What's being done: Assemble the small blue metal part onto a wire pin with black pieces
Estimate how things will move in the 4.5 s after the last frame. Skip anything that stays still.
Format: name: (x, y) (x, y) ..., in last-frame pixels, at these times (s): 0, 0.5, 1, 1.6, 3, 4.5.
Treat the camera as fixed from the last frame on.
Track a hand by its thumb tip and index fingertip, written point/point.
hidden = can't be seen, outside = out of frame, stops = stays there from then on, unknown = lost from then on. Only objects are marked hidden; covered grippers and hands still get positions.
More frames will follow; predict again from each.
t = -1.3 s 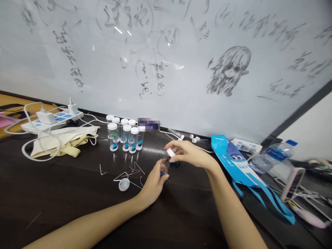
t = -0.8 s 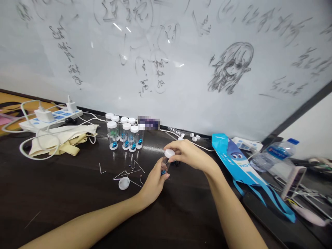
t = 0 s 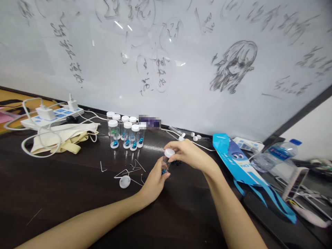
clear tube with blue assembly: (165, 164) (165, 164) (164, 168) (150, 142) stops
white tube cap: (170, 152) (169, 153) (169, 152) (154, 132) (151, 131) (151, 131)
empty clear tube: hidden hidden hidden hidden (201, 140) (160, 154)
left hand: (168, 172)/(169, 157) (168, 173)/(169, 157) (168, 174)/(164, 156) (183, 240)/(187, 248) (185, 235)/(186, 233) (189, 226)/(196, 225)
right hand: (171, 158)/(164, 153) (171, 159)/(164, 154) (171, 159)/(163, 152) (153, 137)/(152, 125) (197, 131)/(198, 130) (194, 136)/(194, 133)

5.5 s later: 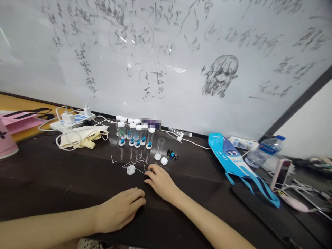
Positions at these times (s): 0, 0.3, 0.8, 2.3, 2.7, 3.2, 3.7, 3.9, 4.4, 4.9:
white cap holding tiny screws: (131, 169) (131, 169) (130, 175) hidden (124, 177) stops
small blue metal part: (173, 155) (173, 155) (173, 155) (151, 177) stops
bent wire pin: (141, 171) (141, 171) (141, 171) hidden hidden (143, 186) (143, 178) (152, 164) stops
left hand: (134, 208)/(145, 209) (138, 187)/(147, 185) (132, 176)/(133, 171) (141, 178)/(142, 183) (144, 185)/(144, 191) (144, 177)/(149, 182) (146, 170)/(148, 173) (148, 160)/(148, 163) (147, 164)/(147, 167) (147, 164)/(147, 167)
right hand: (145, 182)/(144, 177) (147, 182)/(147, 173) (146, 185)/(146, 176) (153, 176)/(152, 173) (155, 173)/(152, 172) (156, 171)/(152, 172) stops

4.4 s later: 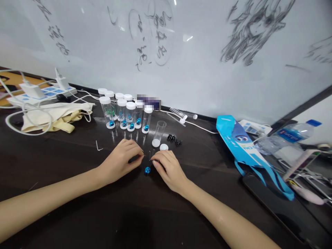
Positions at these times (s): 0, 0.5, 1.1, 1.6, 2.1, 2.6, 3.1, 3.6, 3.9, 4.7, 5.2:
small silver hex key: (117, 152) (117, 152) (117, 152) (117, 152) (122, 151) (136, 164) (162, 189) (152, 183) (176, 140) (173, 142) (173, 143)
left hand: (142, 155)/(141, 158) (142, 155)/(142, 158) (143, 159)/(142, 162) (129, 139)/(130, 141) (121, 146)/(120, 150) (120, 140)/(121, 145) (154, 185)/(163, 187) (149, 182)/(158, 181) (156, 209)/(159, 210) (157, 214)/(151, 220) (125, 191)/(133, 192)
right hand: (155, 161)/(150, 162) (154, 161)/(151, 162) (151, 167)/(149, 167) (151, 167)/(151, 170) (152, 168)/(152, 167) (165, 153)/(160, 155) (171, 163)/(163, 159) (160, 178)/(152, 178) (176, 146)/(175, 148) (177, 141)/(176, 142) (178, 143)/(175, 145)

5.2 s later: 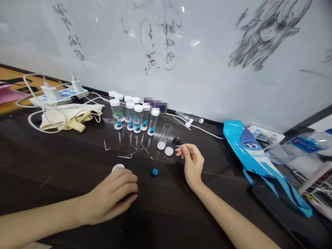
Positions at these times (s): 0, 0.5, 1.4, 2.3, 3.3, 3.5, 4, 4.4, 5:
white cap holding tiny screws: (118, 167) (120, 172) (133, 187) (134, 189) (134, 190) (134, 189) (132, 187) (133, 187) (133, 170)
small silver hex key: (179, 147) (149, 185) (143, 186) (141, 190) (141, 192) (140, 192) (141, 187) (140, 187) (161, 165)
left hand: (131, 191)/(139, 193) (123, 178)/(123, 170) (136, 193)/(138, 183) (134, 196)/(137, 188) (134, 196)/(136, 189) (135, 195)/(137, 188) (134, 192)/(135, 186) (137, 194)/(136, 184) (136, 174)/(137, 167)
right hand: (184, 147)/(181, 149) (159, 183)/(152, 185) (155, 183)/(147, 186) (151, 192)/(144, 193) (150, 193)/(144, 194) (150, 193)/(144, 194) (150, 188)/(145, 189) (148, 188)/(146, 190) (162, 167)/(162, 170)

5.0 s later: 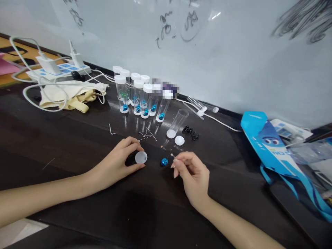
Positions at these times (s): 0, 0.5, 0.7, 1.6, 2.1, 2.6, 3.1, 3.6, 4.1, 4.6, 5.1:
white cap holding tiny screws: (141, 158) (144, 151) stops
small blue metal part: (164, 162) (164, 162) (164, 162) (169, 163) (162, 153) (157, 157) (162, 156) (160, 152) (162, 154) stops
bent wire pin: (167, 149) (167, 149) (167, 149) (170, 150) (167, 138) (144, 146) (169, 144) (159, 138) (160, 139) (164, 142) (175, 152)
small silver hex key: (174, 156) (183, 149) (184, 149) (182, 149) (174, 156) (171, 160) (172, 159) (170, 158) stops
left hand: (144, 163)/(145, 155) (156, 179)/(162, 182) (160, 171)/(161, 175) (169, 166)/(172, 164) (164, 155)/(173, 148) (168, 163)/(166, 157) (167, 159)/(172, 157) (164, 151)/(168, 153) (164, 153)/(170, 154) (164, 153)/(166, 153) (163, 157)/(167, 157)
right hand: (175, 159)/(175, 162) (183, 154)/(182, 156) (184, 153)/(183, 156) (182, 153)/(182, 157) (178, 160)/(177, 162) (176, 165)/(175, 165) (177, 164)/(175, 164) (175, 162)/(174, 165) (175, 163)/(174, 167) (176, 163)/(174, 166) (172, 162)/(172, 168)

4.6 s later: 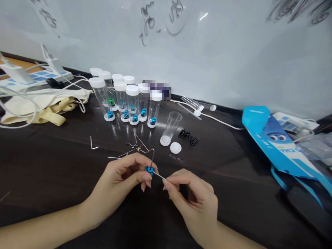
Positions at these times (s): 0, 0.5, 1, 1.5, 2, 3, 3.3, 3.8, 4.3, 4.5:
small blue metal part: (149, 171) (149, 173) (146, 171) (143, 161) (143, 168) (143, 166) hidden hidden hidden hidden
bent wire pin: (153, 156) (167, 167) (165, 166) (154, 147) (159, 161) (159, 159) (155, 147) (160, 155) stops
small silver hex key: (160, 176) (158, 177) (159, 176) (157, 167) (159, 174) (158, 172) (156, 167) (161, 173) (158, 174) (158, 175)
left hand: (153, 171)/(155, 171) (152, 176)/(158, 175) (153, 172)/(157, 177) (149, 163)/(149, 170) (149, 169)/(152, 173) (149, 167)/(151, 173) (149, 163)/(149, 170) (152, 168)/(152, 176) (152, 171)/(153, 179) (151, 172)/(152, 180)
right hand: (169, 182)/(166, 188) (164, 181)/(165, 190) (163, 177)/(161, 182) (167, 177)/(160, 171) (170, 174)/(163, 174) (167, 175)/(159, 174) (167, 177)/(157, 170) (168, 175)/(160, 175) (167, 178)/(157, 179) (168, 179)/(158, 182)

